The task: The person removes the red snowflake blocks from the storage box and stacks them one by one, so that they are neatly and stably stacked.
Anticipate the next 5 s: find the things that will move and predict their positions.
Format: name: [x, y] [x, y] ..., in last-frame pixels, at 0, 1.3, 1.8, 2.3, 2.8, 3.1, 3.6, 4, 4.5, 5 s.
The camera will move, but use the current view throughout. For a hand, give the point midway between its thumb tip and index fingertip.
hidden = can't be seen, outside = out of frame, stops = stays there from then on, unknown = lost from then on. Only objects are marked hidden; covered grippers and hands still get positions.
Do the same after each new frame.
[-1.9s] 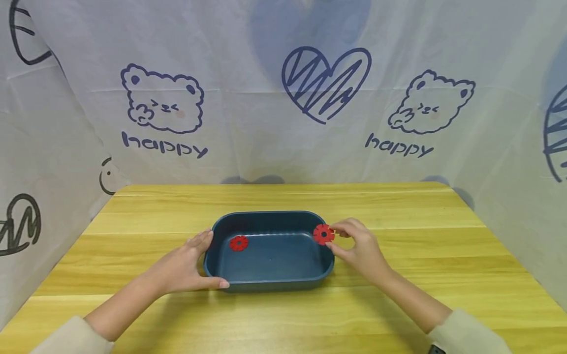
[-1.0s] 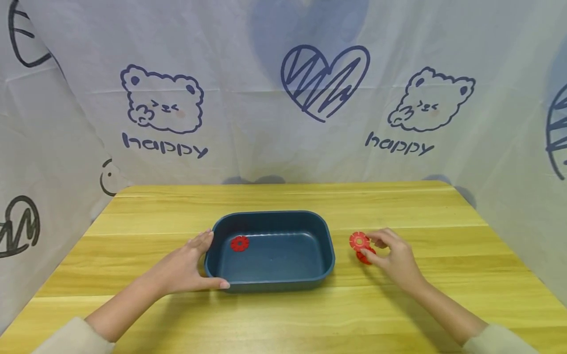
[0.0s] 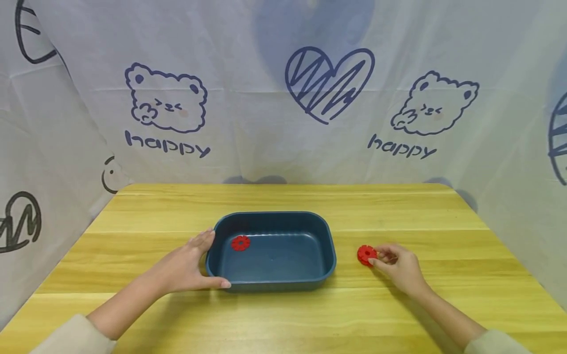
right hand: [365, 252] [363, 252] [367, 244] [354, 223] [331, 214] [319, 211] [297, 206] [281, 206] [259, 210] [245, 220]

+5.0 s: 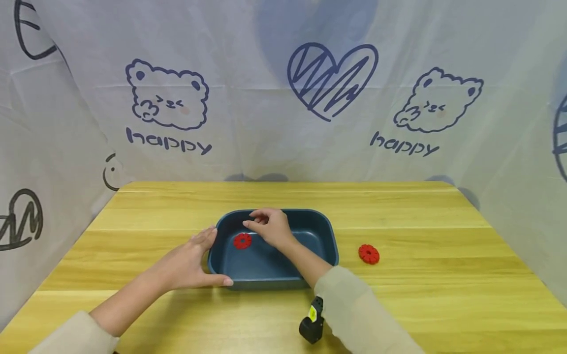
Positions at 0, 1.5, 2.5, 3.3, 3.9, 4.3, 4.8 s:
red snowflake block: [242, 241] [245, 240] [258, 245] [267, 250] [288, 240] [304, 235] [318, 230]
right hand: [247, 218] [248, 239] [260, 240] [270, 246] [289, 239] [304, 234] [318, 230]

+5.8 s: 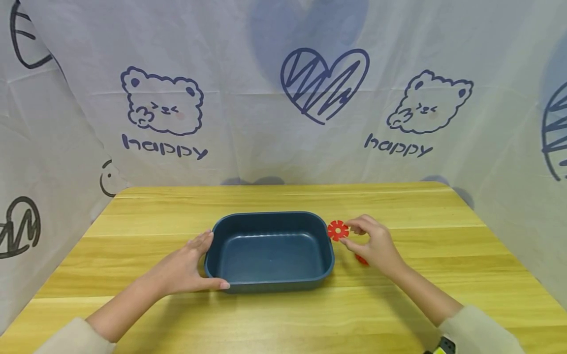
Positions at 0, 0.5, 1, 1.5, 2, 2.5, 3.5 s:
red snowflake block: [338, 230] [351, 236] [360, 244] [364, 250] [365, 252] [365, 253] hidden
right hand: [338, 231] [349, 237] [358, 244] [362, 248] stops

